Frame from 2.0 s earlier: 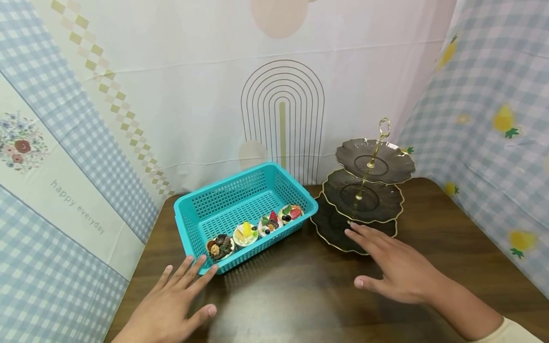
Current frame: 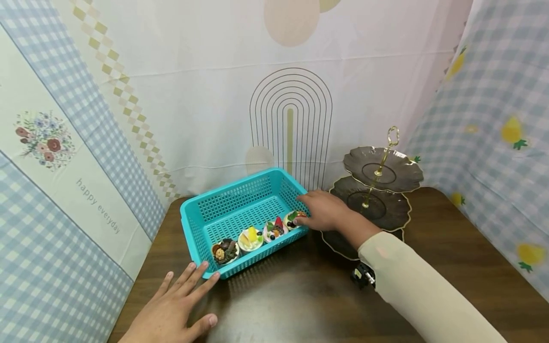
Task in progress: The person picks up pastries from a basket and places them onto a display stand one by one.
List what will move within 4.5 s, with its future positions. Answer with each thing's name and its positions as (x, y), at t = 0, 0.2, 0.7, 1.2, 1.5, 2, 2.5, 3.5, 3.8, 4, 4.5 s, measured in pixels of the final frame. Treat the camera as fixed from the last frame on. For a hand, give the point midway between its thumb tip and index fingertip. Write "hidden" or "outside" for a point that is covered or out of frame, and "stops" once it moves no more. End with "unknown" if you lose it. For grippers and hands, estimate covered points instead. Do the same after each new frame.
cream cupcake with red fruit slice and leaf: (293, 220) (293, 220) (293, 220) (291, 221) (289, 218) (287, 221) (285, 216) (286, 201) (290, 197) (293, 194) (305, 188)
right hand: (297, 209) (296, 211) (295, 215) (294, 220) (293, 221) (293, 222) (289, 214) (287, 202) (291, 198) (294, 197) (306, 190)

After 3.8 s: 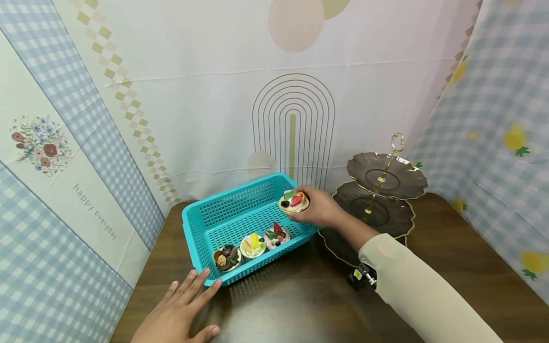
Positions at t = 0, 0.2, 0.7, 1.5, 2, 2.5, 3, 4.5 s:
cream cupcake with red fruit slice and leaf: (293, 202) (296, 200) (309, 194) (361, 174) (377, 173) (386, 174) stops
right hand: (293, 203) (297, 202) (310, 196) (361, 174) (378, 175) (386, 175) (387, 175) (350, 193)

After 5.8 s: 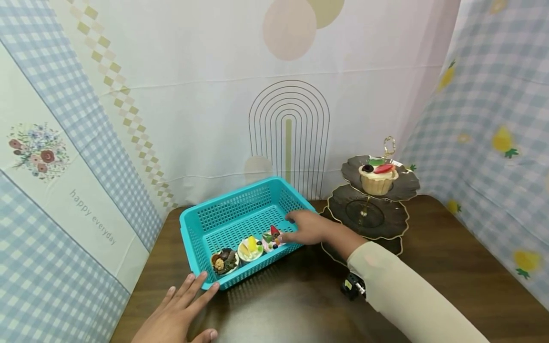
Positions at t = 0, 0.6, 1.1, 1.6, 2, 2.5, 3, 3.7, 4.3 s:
pink frosted berry cupcake: (272, 239) (272, 239) (269, 239) (270, 236) (270, 235) (270, 233) (268, 232) (268, 216) (274, 209)
right hand: (283, 228) (275, 235) (278, 244) (277, 243) (274, 237) (276, 234) (274, 234) (273, 218) (275, 212)

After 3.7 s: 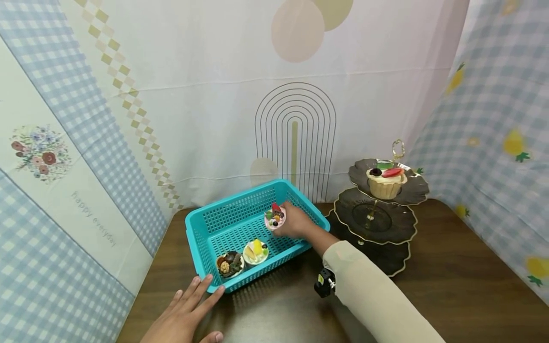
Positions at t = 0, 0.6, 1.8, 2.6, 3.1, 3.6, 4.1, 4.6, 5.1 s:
pink frosted berry cupcake: (274, 218) (281, 211) (326, 215) (356, 213) (370, 215) (374, 217) stops
right hand: (278, 220) (282, 215) (328, 214) (356, 211) (369, 216) (373, 218) (373, 216) stops

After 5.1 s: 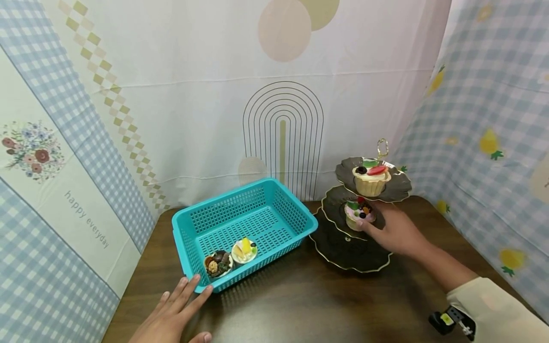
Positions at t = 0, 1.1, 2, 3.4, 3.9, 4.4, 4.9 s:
right hand: (361, 210) (322, 223) (284, 226) (256, 242) (253, 244) stops

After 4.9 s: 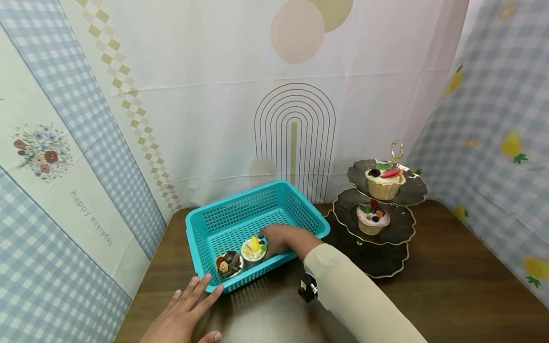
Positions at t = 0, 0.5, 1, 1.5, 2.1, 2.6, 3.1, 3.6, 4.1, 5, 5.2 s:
white cream cup with yellow fruit: (254, 249) (252, 249) (254, 237) (262, 224) (284, 222) (306, 230) (321, 245) (332, 251) (336, 252) (344, 238) (344, 238)
right hand: (260, 248) (256, 249) (258, 238) (265, 222) (289, 220) (311, 227) (325, 242) (336, 247) (342, 249) (351, 244) (352, 246)

